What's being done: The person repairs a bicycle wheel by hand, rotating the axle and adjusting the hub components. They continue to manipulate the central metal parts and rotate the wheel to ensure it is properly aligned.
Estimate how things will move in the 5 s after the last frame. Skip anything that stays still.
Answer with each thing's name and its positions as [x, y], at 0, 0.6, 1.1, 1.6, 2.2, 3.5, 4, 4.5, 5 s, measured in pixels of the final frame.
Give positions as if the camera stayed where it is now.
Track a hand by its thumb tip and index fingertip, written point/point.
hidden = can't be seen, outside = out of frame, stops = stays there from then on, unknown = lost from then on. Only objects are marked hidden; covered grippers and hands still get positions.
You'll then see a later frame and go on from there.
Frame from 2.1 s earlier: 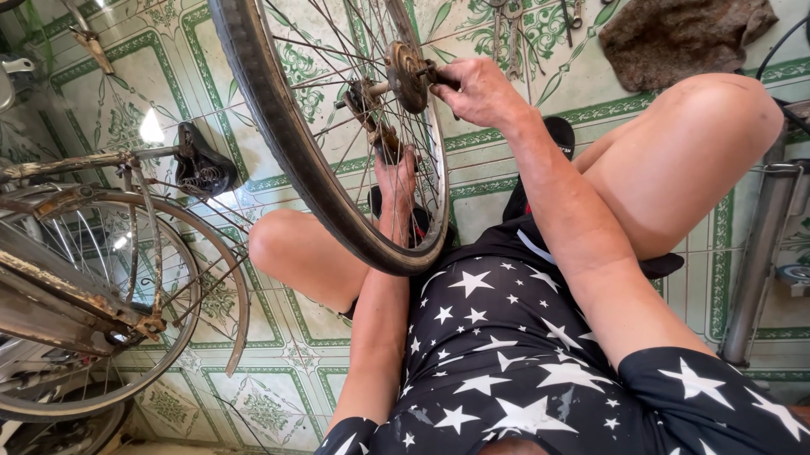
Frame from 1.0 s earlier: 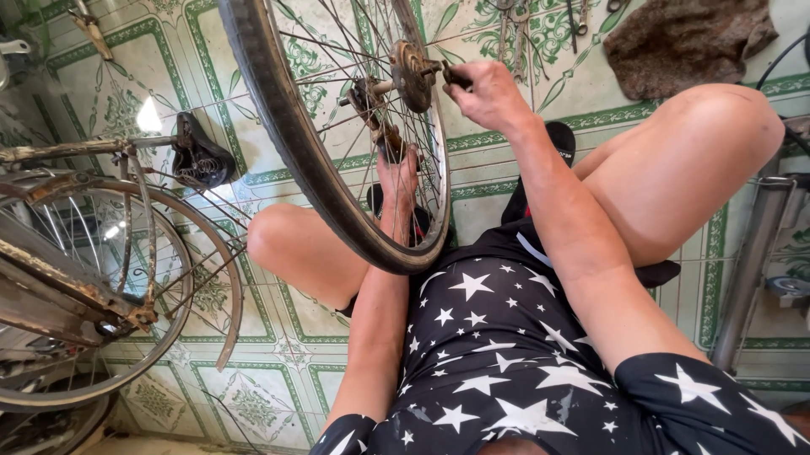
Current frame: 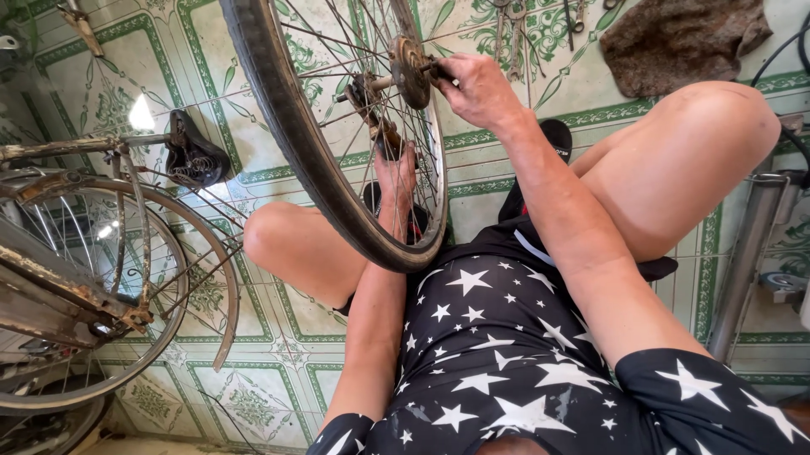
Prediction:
spoked bicycle wheel: [356, 88] [355, 90] [363, 83] [377, 81] [386, 76] [368, 83] [364, 88] stops
small dark wrench: [438, 73] [439, 68] [451, 93] [438, 113] [449, 83] [441, 94] [429, 71] [436, 72] [442, 94]
left hand: [406, 144]/[395, 128] [411, 147]/[395, 128] [409, 142]/[401, 134] [375, 150]/[378, 145] [397, 146]/[395, 137] [402, 154]/[403, 139] [386, 144]/[412, 143] [382, 136]/[404, 139] [382, 140]/[405, 144]
right hand: [438, 79]/[432, 67] [438, 75]/[435, 57] [446, 89]/[446, 80] [435, 104]/[431, 97] [446, 87]/[445, 77] [435, 86]/[434, 73] [427, 78]/[423, 67] [436, 76]/[433, 67] [435, 91]/[434, 78]

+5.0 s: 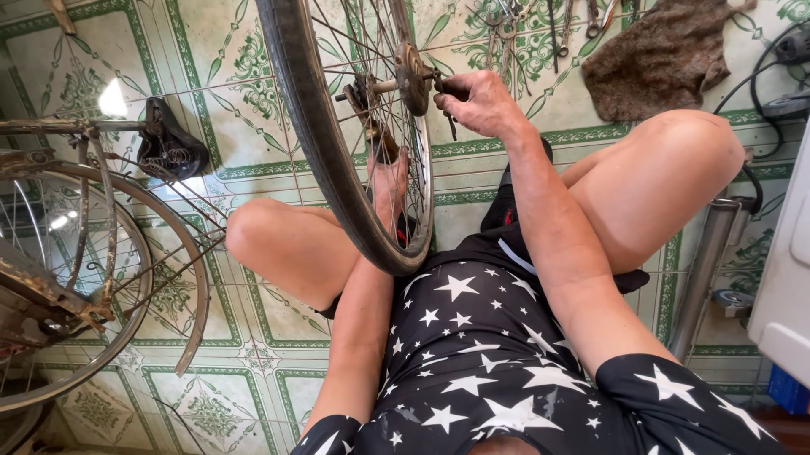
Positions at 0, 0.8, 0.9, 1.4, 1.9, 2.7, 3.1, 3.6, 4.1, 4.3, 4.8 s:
small dark wrench: [447, 105] [443, 81] [443, 80] [451, 94] [447, 105] [442, 80] [443, 74] [448, 109] stops
right hand: [442, 100]/[440, 88] [438, 87]/[436, 76] [440, 87]/[436, 74] [448, 94]/[447, 83] [442, 95]/[439, 89] [442, 86]/[437, 74] [443, 79]/[437, 61] [442, 98]/[438, 98] stops

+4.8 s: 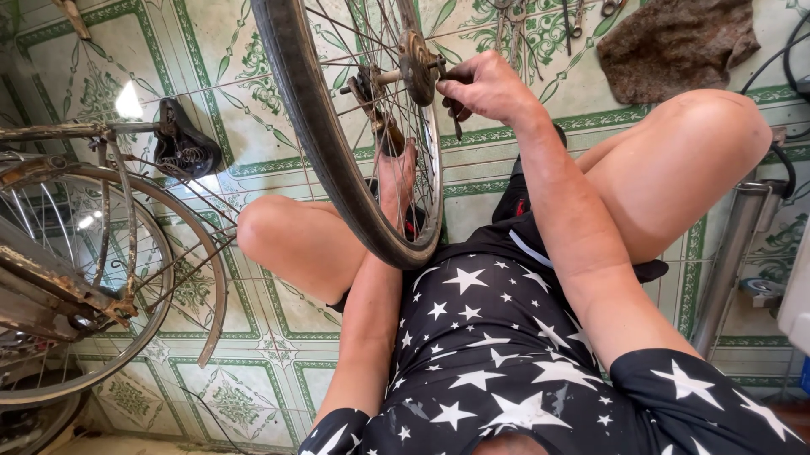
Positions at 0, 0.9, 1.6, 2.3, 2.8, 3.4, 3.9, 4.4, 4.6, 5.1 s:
spoked bicycle wheel: [362, 83] [363, 84] [363, 85] [361, 84] [362, 87] [362, 87] [362, 87] [370, 86] [357, 99] [353, 99]
small dark wrench: [451, 99] [457, 98] [452, 90] [449, 64] [456, 67] [456, 97] [450, 77] [475, 87] [462, 118] [453, 107]
left hand: [383, 141]/[406, 141] [380, 145]/[410, 143] [382, 143]/[412, 143] [384, 142]/[396, 135] [380, 143]/[408, 141] [381, 143]/[397, 137] [379, 142]/[405, 137] [386, 141]/[403, 145] [408, 161]/[392, 145] [406, 157]/[399, 149]
right hand: [441, 85]/[440, 88] [450, 93]/[452, 76] [446, 88]/[445, 76] [448, 72]/[442, 54] [453, 71]/[448, 57] [450, 92]/[447, 76] [450, 86]/[444, 73] [469, 96]/[470, 88] [457, 114]/[455, 102] [442, 106]/[445, 86]

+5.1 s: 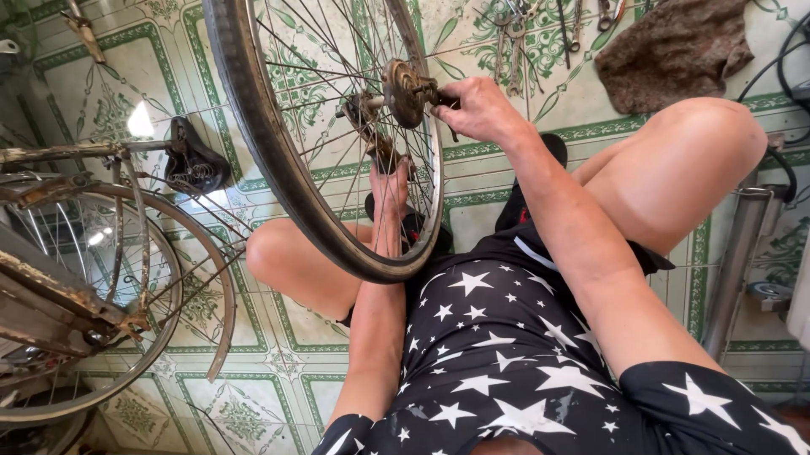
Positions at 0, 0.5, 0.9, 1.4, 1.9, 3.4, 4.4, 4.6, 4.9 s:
small dark wrench: [447, 109] [436, 87] [437, 79] [446, 110] [442, 105] [447, 99] [440, 68] [450, 83] [442, 86]
left hand: [405, 160]/[398, 153] [406, 156]/[392, 138] [388, 151]/[392, 139] [405, 157]/[392, 138] [403, 153]/[392, 135] [406, 156]/[393, 136] [384, 149]/[390, 133] stops
right hand: [435, 108]/[437, 88] [435, 98]/[432, 85] [444, 85]/[444, 75] [436, 107]/[436, 96] [434, 103]/[431, 93] [441, 101]/[435, 86] [447, 75]/[444, 60] [454, 96]/[448, 84] [445, 95]/[437, 77]

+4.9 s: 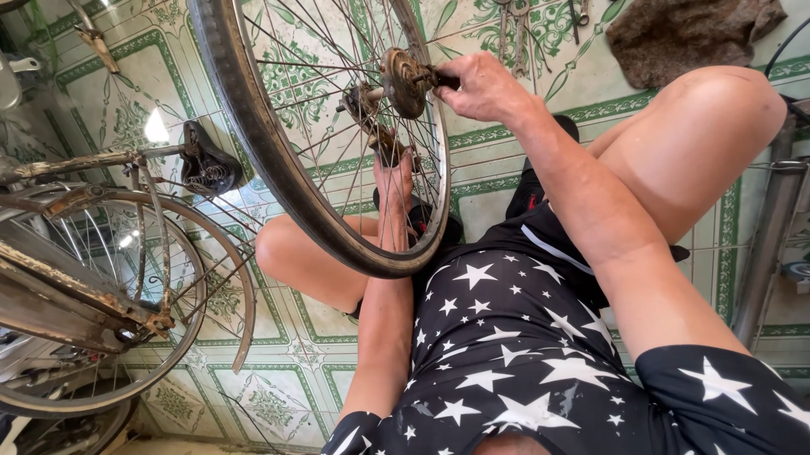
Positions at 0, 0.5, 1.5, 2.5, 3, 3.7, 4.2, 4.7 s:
small dark wrench: [440, 81] [439, 81] [440, 80] [448, 89] [447, 87] [444, 82] [431, 62] [450, 94]
left hand: [391, 148]/[392, 133] [401, 149]/[394, 133] [401, 149]/[394, 130] [405, 152]/[394, 134] [408, 153]/[395, 135] [409, 153]/[396, 132] [408, 151]/[396, 131] [399, 149]/[392, 131]
right hand: [443, 90]/[435, 71] [441, 92]/[437, 77] [439, 90]/[433, 79] [444, 96]/[439, 82] [447, 95]/[440, 80] [440, 92]/[436, 80] [438, 77]/[429, 51] [450, 92]/[445, 84]

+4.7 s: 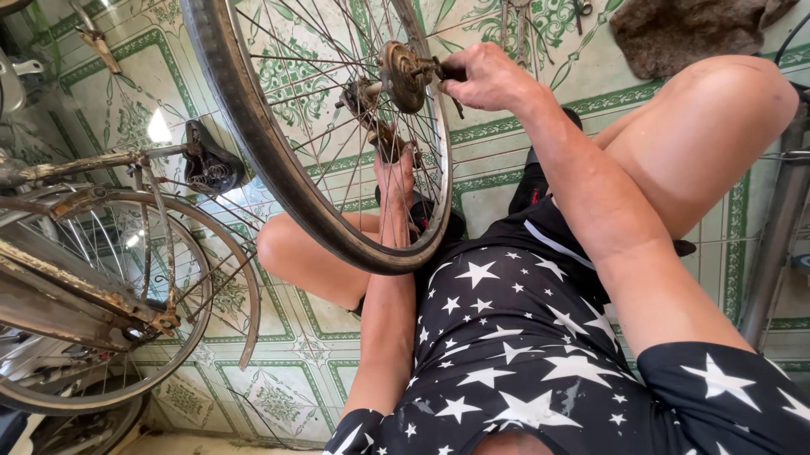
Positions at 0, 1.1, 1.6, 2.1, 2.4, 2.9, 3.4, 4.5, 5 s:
small dark wrench: [449, 87] [448, 86] [448, 83] [430, 58] [428, 57] [451, 91] [446, 86] [433, 60] [453, 71]
right hand: [449, 85]/[443, 77] [444, 90]/[439, 73] [442, 89]/[436, 73] [439, 71]/[427, 43] [439, 66]/[427, 42] [443, 86]/[442, 73] [443, 91]/[438, 76] [441, 69]/[432, 48] [453, 82]/[450, 71]

